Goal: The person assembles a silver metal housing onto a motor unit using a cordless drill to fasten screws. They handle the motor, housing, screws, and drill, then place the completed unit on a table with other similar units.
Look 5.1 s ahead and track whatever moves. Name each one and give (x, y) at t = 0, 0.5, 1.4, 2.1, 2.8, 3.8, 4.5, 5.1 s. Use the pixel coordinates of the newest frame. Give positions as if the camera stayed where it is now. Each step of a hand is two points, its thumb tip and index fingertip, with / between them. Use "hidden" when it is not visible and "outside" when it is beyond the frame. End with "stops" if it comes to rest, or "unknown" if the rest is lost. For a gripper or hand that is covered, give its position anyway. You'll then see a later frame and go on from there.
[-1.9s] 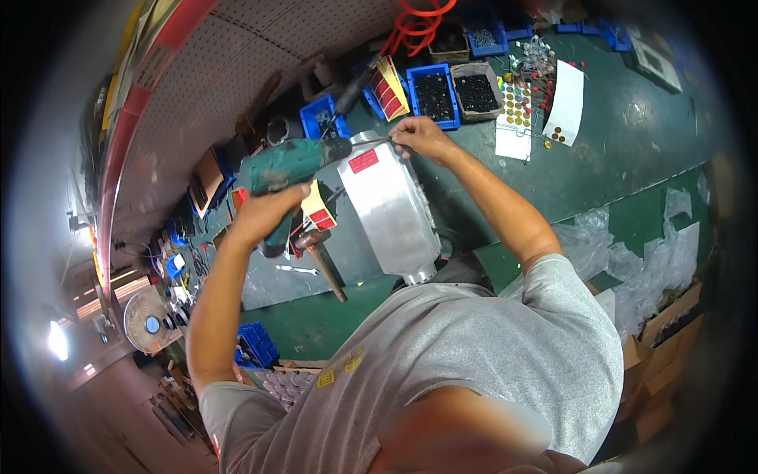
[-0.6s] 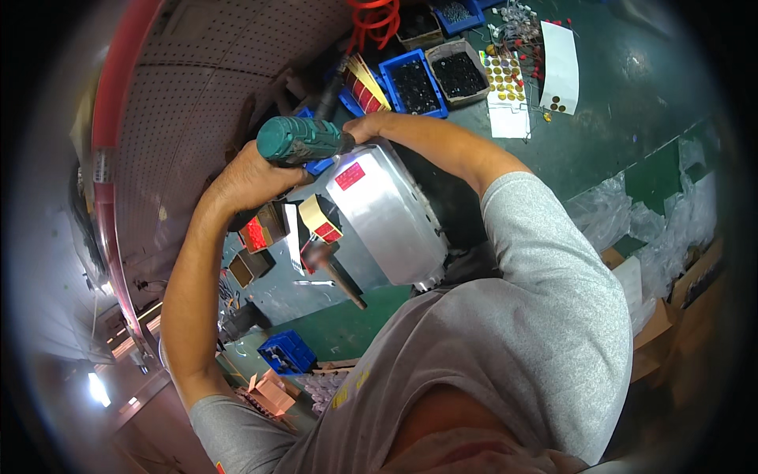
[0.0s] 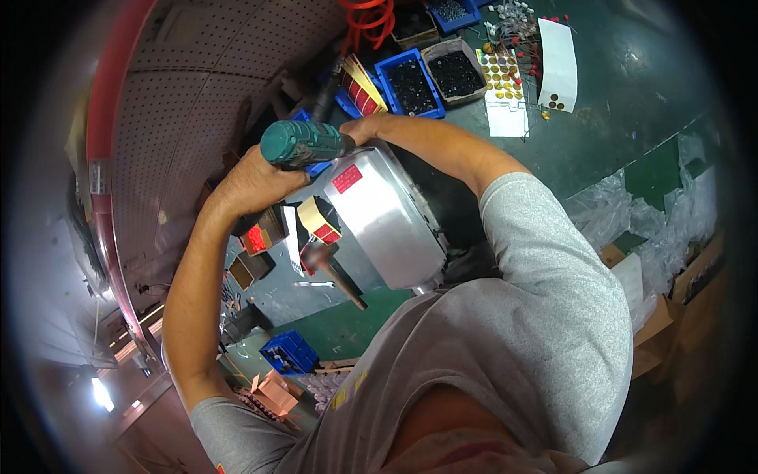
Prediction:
teal cordless drill: (300, 146) (303, 158) (298, 159) (303, 247) (338, 341) (322, 336) (328, 327) (354, 311)
left hand: (303, 178)/(308, 158) (311, 187)/(311, 163) (322, 186)/(318, 172) (335, 264)/(328, 243) (357, 352)/(359, 341) (338, 347)/(338, 341) (341, 339)/(340, 325) (346, 330)/(346, 312)
right hand: (334, 160)/(344, 150) (336, 158)/(348, 147) (336, 156)/(346, 146) (444, 136)/(436, 138) (446, 291)/(441, 291) (428, 268)/(436, 256) stops

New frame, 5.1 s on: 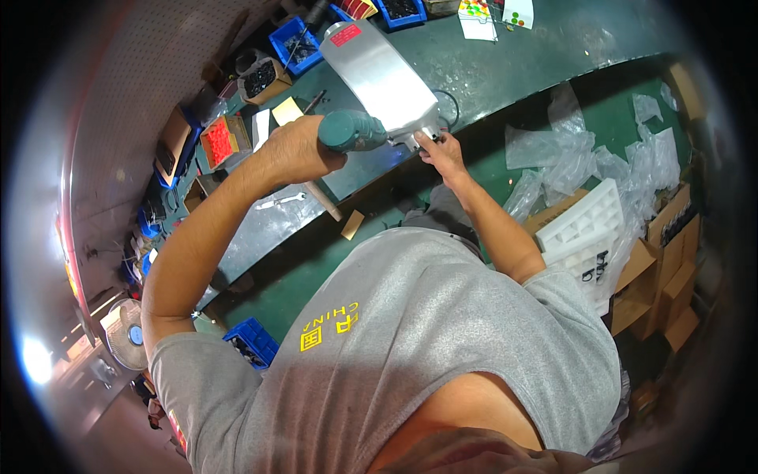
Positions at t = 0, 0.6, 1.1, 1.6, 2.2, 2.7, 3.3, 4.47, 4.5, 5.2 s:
teal cordless drill: (349, 133) (354, 138) (337, 158) (308, 228) (274, 264) (265, 251) (246, 203) (334, 132) (332, 129) (432, 77)
left hand: (338, 159)/(338, 143) (354, 166)/(344, 152) (351, 187)/(337, 175) (317, 244)/(310, 237) (282, 275)/(281, 278) (273, 263)/(272, 263) (268, 213)/(267, 203) (357, 158)/(356, 143) (355, 156)/(356, 142) (413, 100)/(410, 88)
right hand: (417, 135)/(425, 139) (416, 138)/(423, 137) (418, 144)/(425, 141) (355, 177)/(355, 178) (277, 77)/(274, 75) (267, 70)/(264, 69) (363, 95)/(356, 89) (469, 107)/(461, 100) (469, 107)/(461, 101) (442, 118)/(433, 112)

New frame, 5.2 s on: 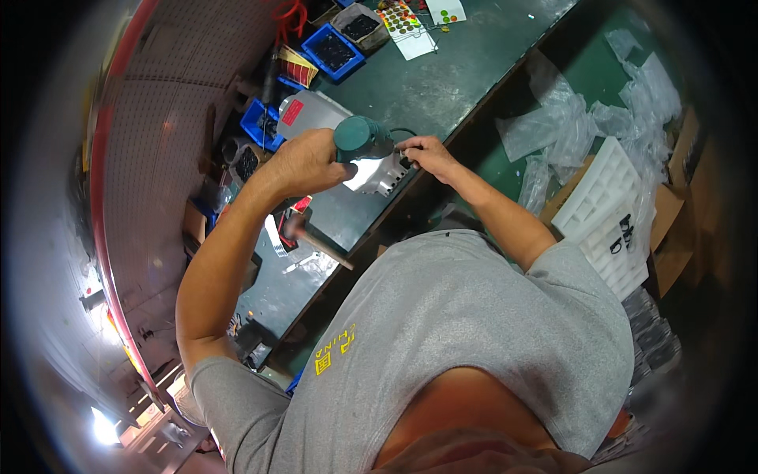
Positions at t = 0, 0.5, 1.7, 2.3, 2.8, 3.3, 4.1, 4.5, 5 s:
teal cordless drill: (359, 140) (359, 142) (275, 221) (230, 252) (234, 213) (214, 155) (219, 122) (221, 122) (209, 204)
silver metal motor housing unit: (335, 140) (335, 140) (335, 140) (335, 140) (358, 131) stops
left hand: (347, 171)/(346, 157) (345, 173)/(352, 153) (316, 228)/(316, 213) (264, 239)/(265, 233) (264, 204)/(267, 204) (239, 166)/(238, 153) (237, 142)/(236, 132) (240, 139)/(237, 125) (240, 205)/(211, 198)
right hand: (407, 153)/(398, 150) (433, 149)/(425, 152) (395, 114)/(393, 121) (378, 122)/(383, 121) (398, 181)/(418, 157) (389, 190)/(405, 169) (390, 191)/(400, 170) (390, 189)/(403, 168) (391, 190)/(406, 166)

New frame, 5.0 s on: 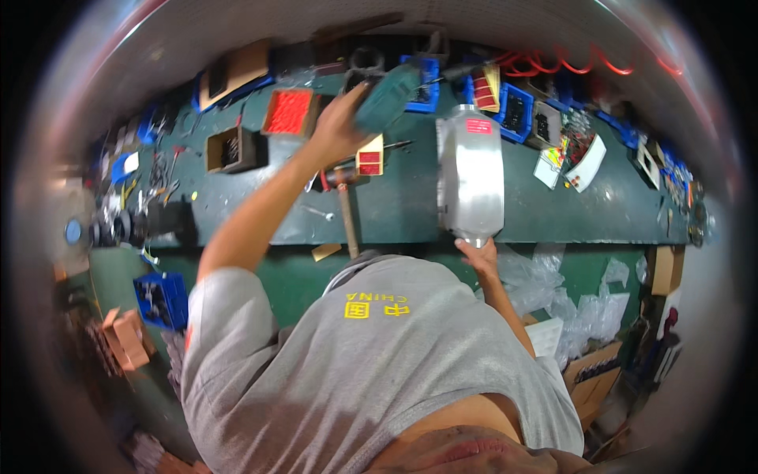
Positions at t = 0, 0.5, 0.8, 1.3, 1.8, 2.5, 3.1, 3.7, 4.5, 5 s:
teal cordless drill: (385, 101) (292, 198) (316, 202) (310, 207) stops
silver metal motor housing unit: (471, 175) (471, 177) (471, 177) (459, 176) (478, 188) (570, 183) (579, 180) (569, 182) (569, 182) (570, 174)
left hand: (375, 128)/(368, 90) (299, 215)/(282, 201) (332, 224)/(323, 212) (435, 236)/(449, 230) (416, 217)/(442, 238) (570, 172)/(570, 152) (593, 162)/(593, 159) (591, 159)/(590, 154) stops
right hand: (458, 242)/(473, 234) (528, 189)/(520, 191) (505, 108)/(494, 109) (476, 92)/(463, 102) (516, 118)/(504, 133) (561, 183)/(547, 186) (597, 200)/(591, 194) (547, 222)/(540, 217) (529, 204)/(526, 208) (534, 203)/(530, 206)

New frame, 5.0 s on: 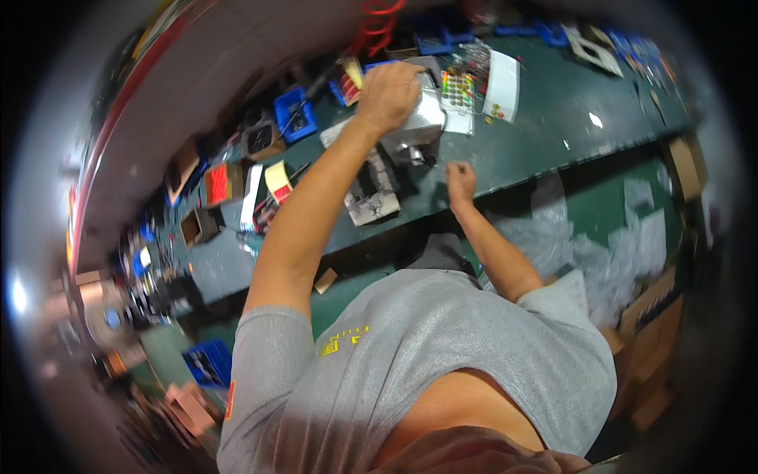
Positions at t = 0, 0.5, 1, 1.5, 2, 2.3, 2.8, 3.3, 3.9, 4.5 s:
silver metal motor housing unit: (411, 113) (418, 139) (370, 167) (294, 301) (266, 379) (245, 396) (255, 438) outside outside outside
left hand: (417, 83)/(420, 72) (418, 128)/(387, 90) (331, 180)/(316, 175) (262, 372)/(261, 362) (273, 433)/(270, 426) (257, 441)/(255, 434) (278, 466)/(276, 463) outside outside outside
right hand: (445, 161)/(446, 166) (420, 120)/(402, 132) (413, 118)/(408, 133) (294, 198)/(301, 207) (227, 311)/(235, 310) (208, 342)/(215, 339) (218, 407)/(219, 406) (242, 455)/(241, 454) outside outside

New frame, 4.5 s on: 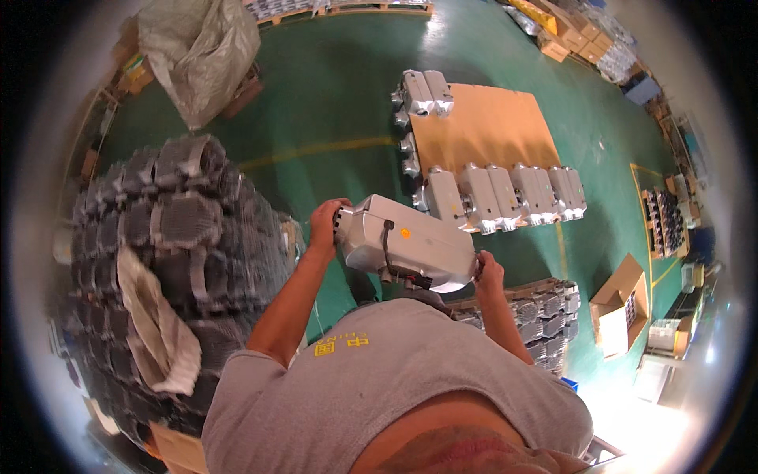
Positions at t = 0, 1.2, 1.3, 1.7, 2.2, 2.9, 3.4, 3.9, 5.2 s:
silver metal motor housing unit: (406, 244) (385, 33) (389, 23) (412, 25) (436, 37) (471, 68) (471, 83) stops
left hand: (337, 203)/(348, 203) (357, 30)/(361, 35) (369, 22)/(373, 28) (402, 21)/(401, 28) (426, 37)/(421, 44) (461, 64)/(460, 69) (461, 78)/(461, 82) (458, 79)/(458, 84) (398, 55)/(397, 58)
right hand: (483, 252)/(478, 257) (428, 76)/(423, 81) (427, 69)/(423, 73) (432, 72)/(427, 75) (447, 73)/(442, 76) (478, 101)/(476, 104) (478, 116)/(479, 122) (475, 117)/(476, 125) (420, 95)/(418, 98)

